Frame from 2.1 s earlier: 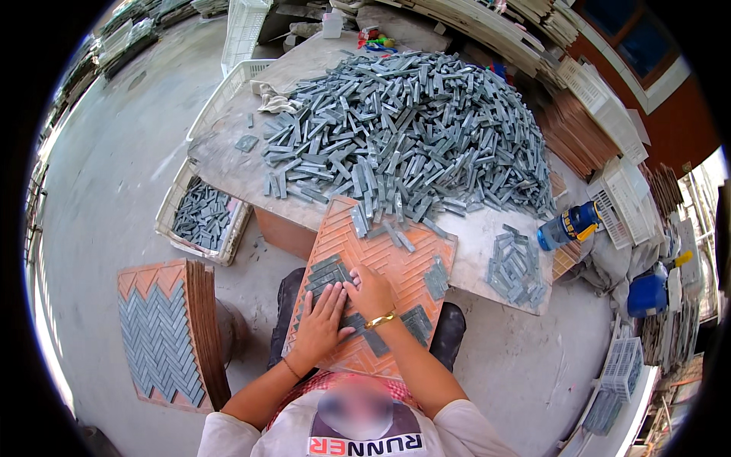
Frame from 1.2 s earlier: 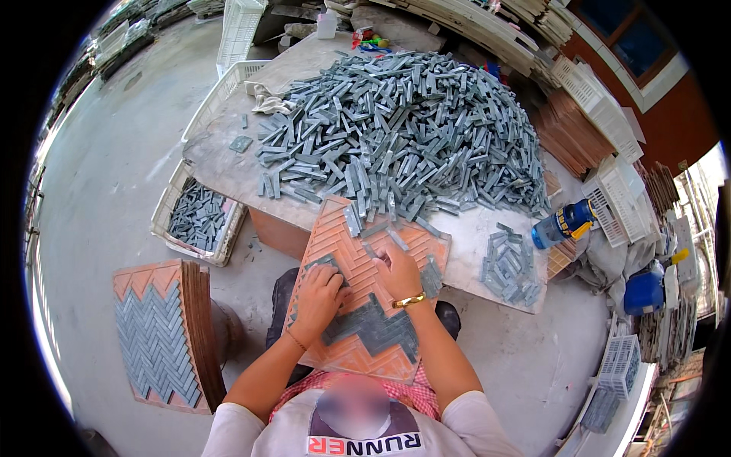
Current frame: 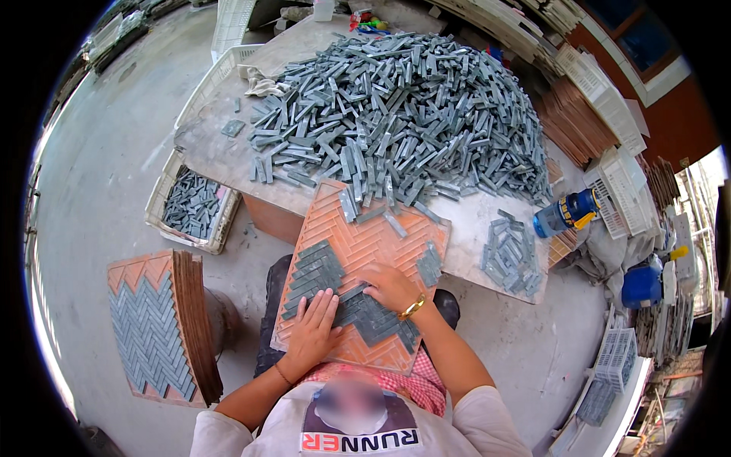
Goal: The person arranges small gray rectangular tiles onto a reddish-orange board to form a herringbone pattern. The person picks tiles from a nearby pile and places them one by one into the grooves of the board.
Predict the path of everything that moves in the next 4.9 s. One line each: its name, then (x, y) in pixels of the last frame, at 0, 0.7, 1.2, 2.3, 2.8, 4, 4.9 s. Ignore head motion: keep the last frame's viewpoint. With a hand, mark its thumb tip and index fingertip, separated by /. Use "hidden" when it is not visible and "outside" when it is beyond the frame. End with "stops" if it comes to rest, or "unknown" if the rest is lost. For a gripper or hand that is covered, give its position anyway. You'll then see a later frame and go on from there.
small gray rectangular tile: (395, 224) (395, 226) (375, 258) (369, 277) (356, 283) hidden hidden
small gray rectangular tile: (371, 214) (371, 214) (371, 214) (371, 214) (371, 214) (357, 277) (363, 271)
left hand: (339, 330)/(336, 298) (354, 298)/(355, 289) (351, 296)/(351, 288) (352, 332)/(355, 301) (352, 331)/(341, 295) (351, 337)/(337, 297) (363, 319)/(353, 278)
right hand: (363, 292)/(360, 282) (398, 238)/(403, 228) (386, 264)/(379, 260) (385, 272)/(382, 270) (367, 271)/(368, 265) (369, 274)/(364, 268) (362, 216)/(370, 217)

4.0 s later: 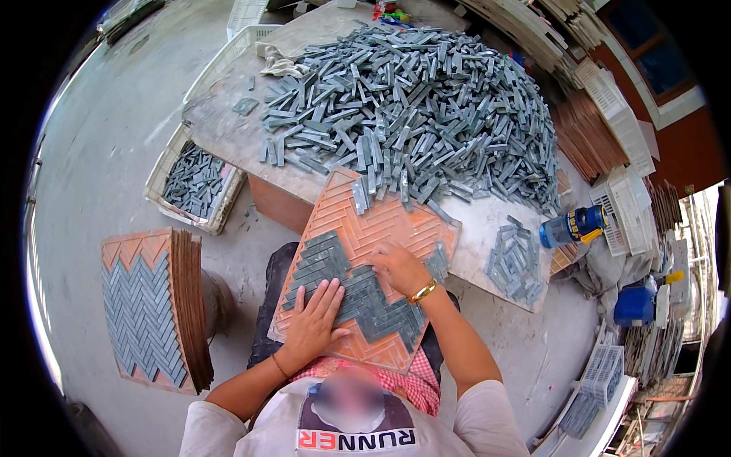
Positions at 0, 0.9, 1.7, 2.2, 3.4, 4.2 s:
small gray rectangular tile: hidden (368, 204) (364, 258) (366, 260) (369, 256) hidden
small gray rectangular tile: hidden hidden (357, 199) (357, 199) (357, 199) (361, 233)
left hand: (350, 331)/(339, 289) (363, 314)/(358, 272) (366, 314)/(355, 271) (370, 313)/(354, 270) (375, 307)/(361, 263) (374, 312)/(362, 268)
right hand: (374, 268)/(369, 262) (371, 208)/(379, 210) (378, 257)/(377, 249) (375, 257)/(382, 251) (375, 255)/(381, 249) (370, 240)/(370, 236)

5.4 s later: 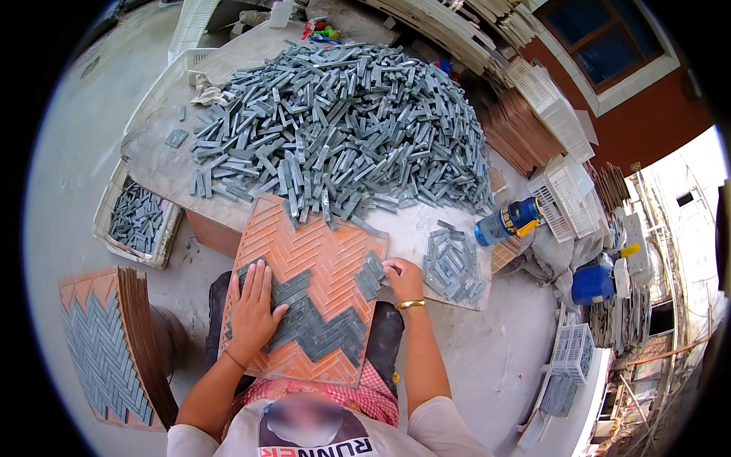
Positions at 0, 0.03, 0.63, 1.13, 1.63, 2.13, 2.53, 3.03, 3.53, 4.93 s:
small gray rectangular tile: (368, 227) (368, 227) (360, 228) (291, 255) (279, 262) hidden hidden hidden hidden hidden
small gray rectangular tile: hidden hidden hidden hidden hidden (303, 205) (290, 232) (264, 253) hidden hidden
left hand: (285, 307)/(266, 268) (284, 306)/(265, 268) (287, 306)/(269, 268) (289, 305)/(270, 268) (292, 304)/(272, 268) (300, 308)/(284, 266) unknown
right hand: (385, 269)/(384, 263) (383, 269)/(383, 263) (361, 238)/(360, 231) (296, 259)/(295, 253) (284, 265)/(288, 262) (305, 216)/(311, 207) (301, 233)/(295, 233) (273, 239)/(272, 238) (301, 218)/(307, 212) (316, 197)/(326, 194)

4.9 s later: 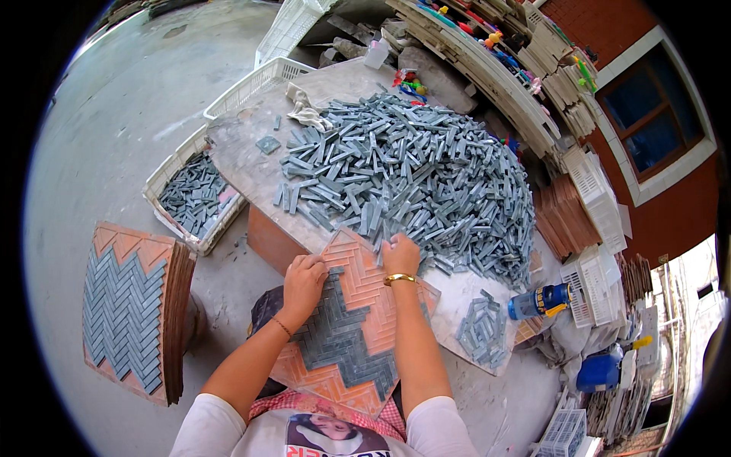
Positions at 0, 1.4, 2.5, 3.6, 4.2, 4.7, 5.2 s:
small gray rectangular tile: hidden hidden (397, 256) (348, 274) (352, 278) (350, 283) (344, 284)
left hand: (326, 278)/(326, 269) (340, 300)/(328, 260) (349, 286)/(341, 248) (348, 297)/(337, 254) (347, 297)/(337, 254) unknown
right hand: (384, 243)/(393, 243) (369, 236)/(377, 232) (385, 260)/(398, 257) (354, 285)/(356, 281) (357, 291)/(363, 286) (349, 294)/(355, 287) (347, 294)/(351, 288)

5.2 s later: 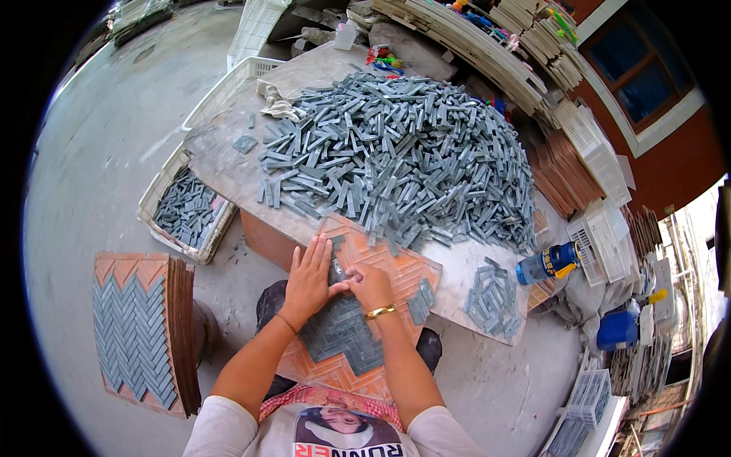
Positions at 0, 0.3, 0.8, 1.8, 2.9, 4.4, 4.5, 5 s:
right hand: (346, 280)/(349, 273) (362, 258)/(369, 255) (374, 270)/(380, 260) (378, 251)/(386, 250) (382, 249)/(392, 242) (345, 265)/(349, 257) (342, 264)/(346, 255) (342, 259)/(347, 253)

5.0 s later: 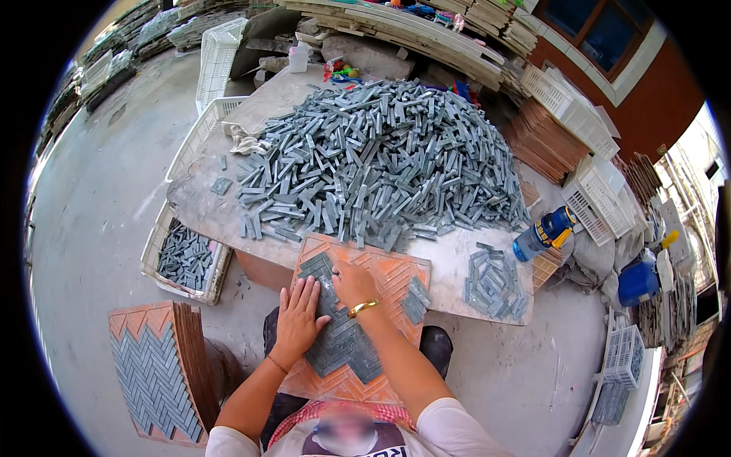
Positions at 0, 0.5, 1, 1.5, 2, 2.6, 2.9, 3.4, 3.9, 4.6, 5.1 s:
small gray rectangular tile: hidden (357, 244) (359, 277) (351, 272) stops
small gray rectangular tile: hidden hidden hidden hidden (363, 238) (369, 286) (362, 287) (366, 287) (422, 294) hidden hidden
left hand: (329, 318)/(317, 283) (345, 295)/(333, 262) (346, 307)/(333, 275) unknown
right hand: (333, 275)/(337, 268) (349, 250)/(357, 242) (372, 282)/(369, 271) (362, 274)/(361, 267) (355, 247)/(367, 241) (378, 291)/(376, 286) (375, 281)/(373, 277) (379, 288)/(380, 280) (416, 300)/(424, 291) (401, 273)/(407, 266) (400, 252)/(409, 246)

